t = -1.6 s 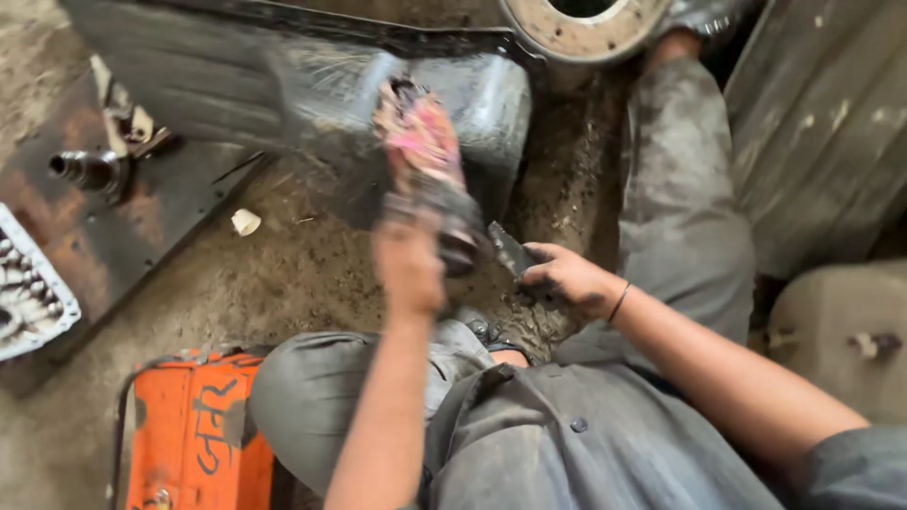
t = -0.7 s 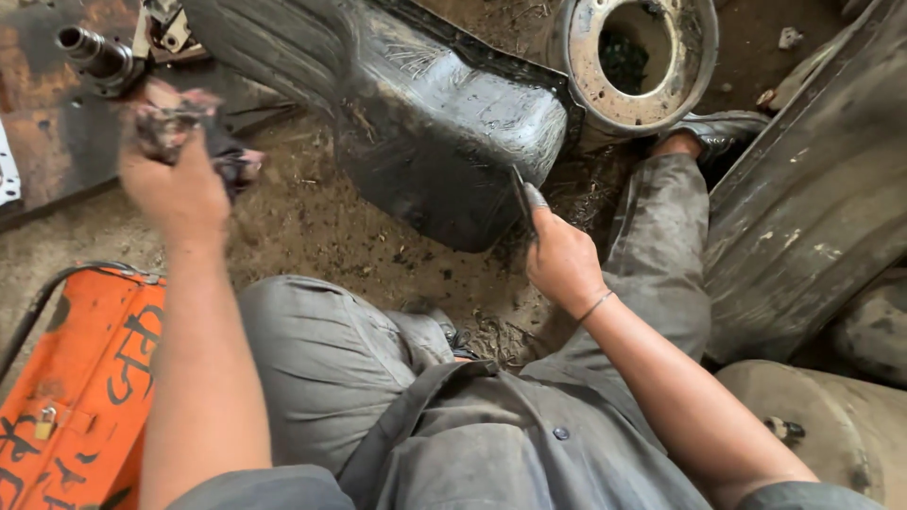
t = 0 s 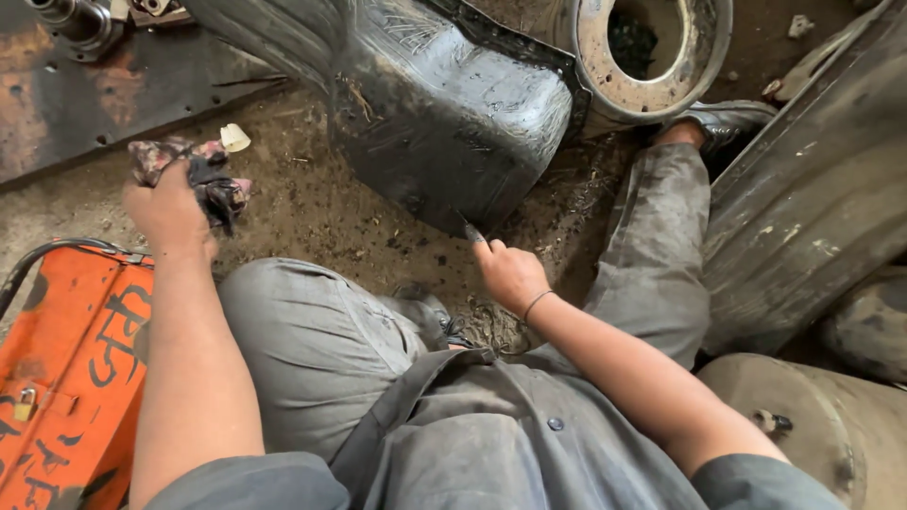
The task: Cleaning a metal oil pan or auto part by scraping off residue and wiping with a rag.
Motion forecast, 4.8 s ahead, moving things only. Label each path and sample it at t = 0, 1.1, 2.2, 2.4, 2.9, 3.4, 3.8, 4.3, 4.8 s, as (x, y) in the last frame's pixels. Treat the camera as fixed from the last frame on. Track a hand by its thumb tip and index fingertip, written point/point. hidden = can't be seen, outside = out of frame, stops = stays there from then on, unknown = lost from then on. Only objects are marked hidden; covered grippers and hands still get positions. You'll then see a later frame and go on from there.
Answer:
greasy pink rag: (198, 177) (206, 185) (211, 188) (218, 185) (220, 185) (219, 188) (219, 181) (218, 188) (220, 190)
flat metal scraper blade: (471, 231) (502, 180) (454, 218) (460, 213) (469, 203) (482, 173) (447, 188) (478, 177) (475, 149)
left hand: (178, 163)/(167, 155) (168, 161)/(158, 153) (177, 161)/(172, 160) (179, 160)/(174, 152) (183, 159)/(179, 153) (182, 162)/(179, 155) (183, 157)/(174, 156) (180, 167)/(177, 168) (181, 162)/(185, 159)
right hand: (493, 259)/(476, 228) (504, 230)/(499, 209) (482, 237)/(467, 203) (477, 250)/(472, 231) (484, 237)/(474, 203) (491, 208)/(487, 196) (467, 223)/(450, 181) (491, 213)/(485, 193) (489, 197)/(481, 149)

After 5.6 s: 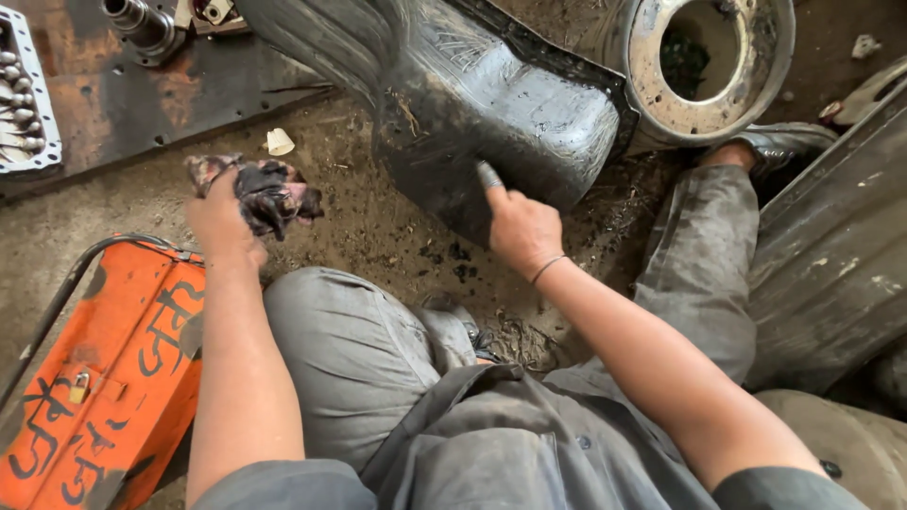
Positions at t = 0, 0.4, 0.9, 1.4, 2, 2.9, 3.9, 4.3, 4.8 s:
flat metal scraper blade: (485, 177) (477, 173) (449, 212) (437, 205) (467, 160) (424, 188) (412, 135) (413, 131) (421, 196)
right hand: (501, 213)/(486, 163) (494, 207)/(479, 172) (476, 234)/(452, 207) (463, 234)/(445, 207) (482, 196)/(473, 154) (456, 203)/(441, 167) (429, 170)/(417, 138) (434, 173)/(420, 142) (437, 207)/(431, 201)

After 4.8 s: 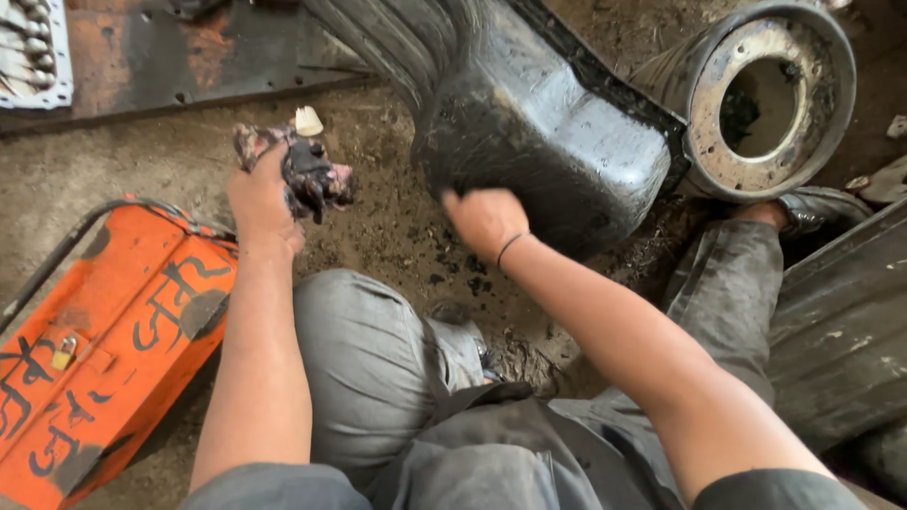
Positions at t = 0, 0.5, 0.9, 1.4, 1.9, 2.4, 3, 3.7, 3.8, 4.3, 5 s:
greasy pink rag: (302, 169) (293, 177) (293, 175) (294, 175) (294, 173) (290, 172) (282, 178) (288, 174) (290, 174) stops
flat metal scraper blade: (449, 194) (464, 219) (487, 224) (499, 250) (506, 259) (520, 249) (529, 252) (558, 244) (534, 261) (531, 259) (592, 232)
left hand: (279, 144)/(282, 141) (267, 150)/(268, 143) (266, 148)/(265, 139) (267, 142)/(272, 137) (269, 140)/(276, 137) (268, 144)/(273, 139) (261, 142)/(268, 141) (268, 143)/(276, 144) (267, 136)/(268, 132) (267, 146)/(262, 142) (268, 147)/(265, 140)
right hand: (464, 208)/(458, 200) (470, 208)/(474, 210) (507, 239)/(494, 234) (525, 272)/(505, 246) (527, 279)/(510, 255) (535, 278)/(518, 243) (551, 278)/(534, 241) (557, 286)/(549, 241) (552, 290)/(542, 249) (552, 291)/(537, 250) (591, 278)/(585, 242)

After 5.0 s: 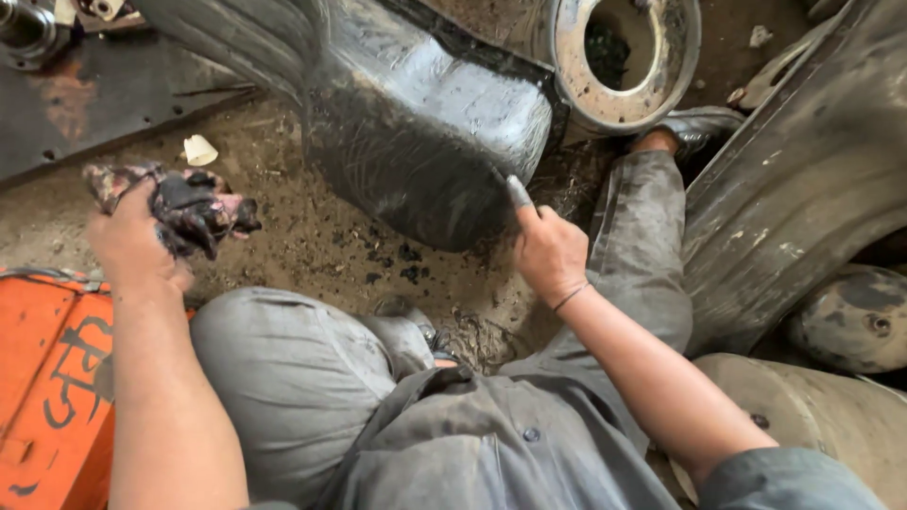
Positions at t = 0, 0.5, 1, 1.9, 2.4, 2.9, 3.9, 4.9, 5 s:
greasy pink rag: (186, 208) (191, 209) (185, 214) (195, 216) (194, 215) (201, 211) (198, 215) (420, 201) (425, 207)
flat metal scraper blade: (509, 188) (500, 187) (473, 173) (473, 181) (478, 175) (473, 162) (470, 151) (435, 235) (449, 250)
left hand: (145, 179)/(141, 172) (149, 178)/(152, 175) (142, 182)/(151, 179) (152, 189)/(150, 179) (152, 185)/(158, 181) (154, 183)/(151, 175) (152, 190)/(150, 186) (418, 189)/(393, 170) (427, 186)/(405, 169)
right hand: (520, 233)/(505, 200) (500, 223)/(508, 171) (469, 207)/(482, 173) (456, 210)/(475, 169) (458, 196)/(487, 147) (456, 186)/(482, 145) (457, 176)/(484, 137) (435, 266)/(436, 251) (455, 271)/(447, 242)

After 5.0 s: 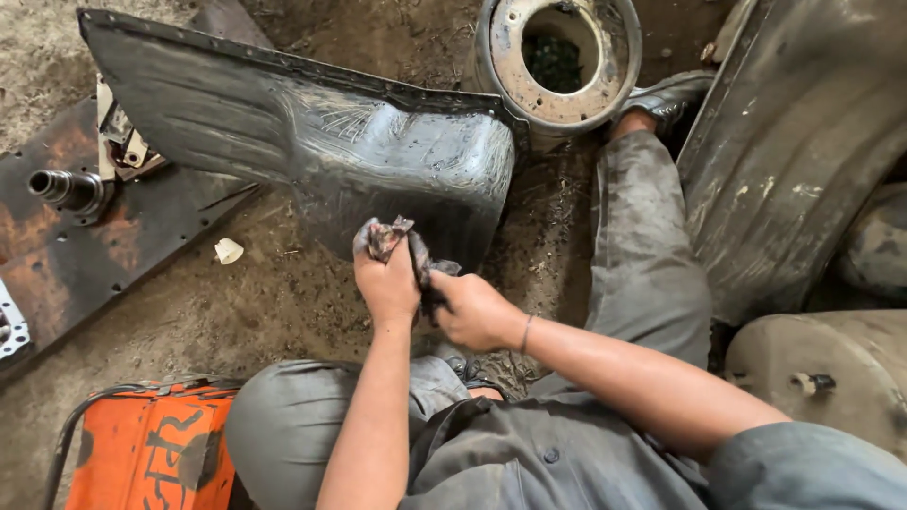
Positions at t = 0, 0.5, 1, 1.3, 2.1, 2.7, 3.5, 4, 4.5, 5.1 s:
greasy pink rag: (405, 252) (375, 177) (552, 293) (462, 261) (434, 263) (332, 251) (348, 249) (374, 209) stops
flat metal scraper blade: (429, 288) (534, 261) (562, 225) (498, 211) (476, 215) (470, 225) (502, 226) (513, 217) (511, 211) (482, 223)
left hand: (400, 234)/(379, 223) (410, 178)/(398, 167) (552, 297)/(547, 282) (463, 266)/(456, 254) (457, 275)/(451, 254) (338, 264)/(328, 260) (351, 254)/(339, 247) (382, 200)/(364, 203) stops
right hand: (440, 306)/(427, 281) (543, 289)/(535, 245) (575, 251)/(573, 204) (524, 237)/(507, 200) (508, 246)/(484, 207) (508, 260)/(483, 223) (520, 262)/(505, 228) (504, 234)/(500, 238) (507, 231)/(506, 234) (495, 231)/(499, 230)

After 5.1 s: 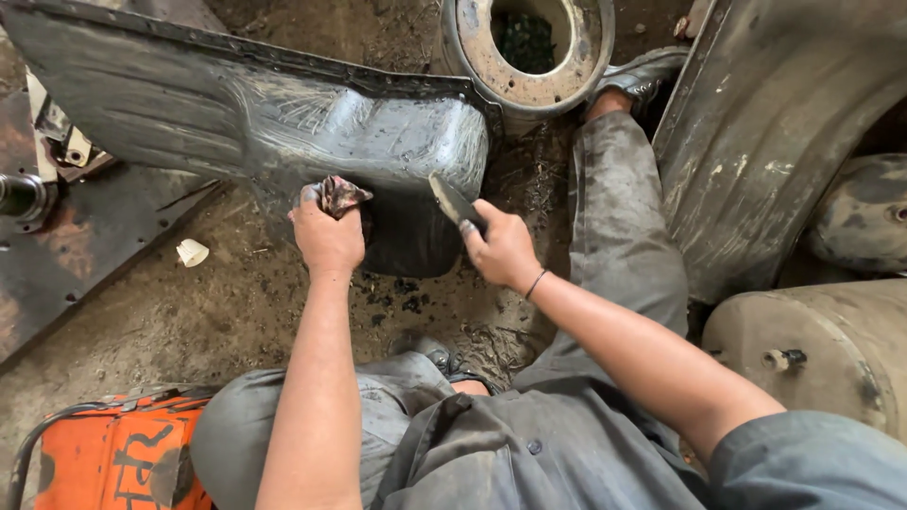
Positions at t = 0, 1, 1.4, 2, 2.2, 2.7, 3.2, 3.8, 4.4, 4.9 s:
flat metal scraper blade: (455, 204) (479, 171) (471, 153) (414, 148) (406, 149) (436, 126) (430, 130) (440, 114) (424, 121) (415, 141)
right hand: (469, 212)/(473, 211) (486, 185)/(489, 186) (478, 180)/(478, 176) (438, 163)/(425, 133) (432, 154)/(419, 131) (447, 142)/(440, 118) (440, 148)/(430, 129) (448, 129)/(439, 110) (437, 136)/(423, 125) (428, 133)/(433, 126)

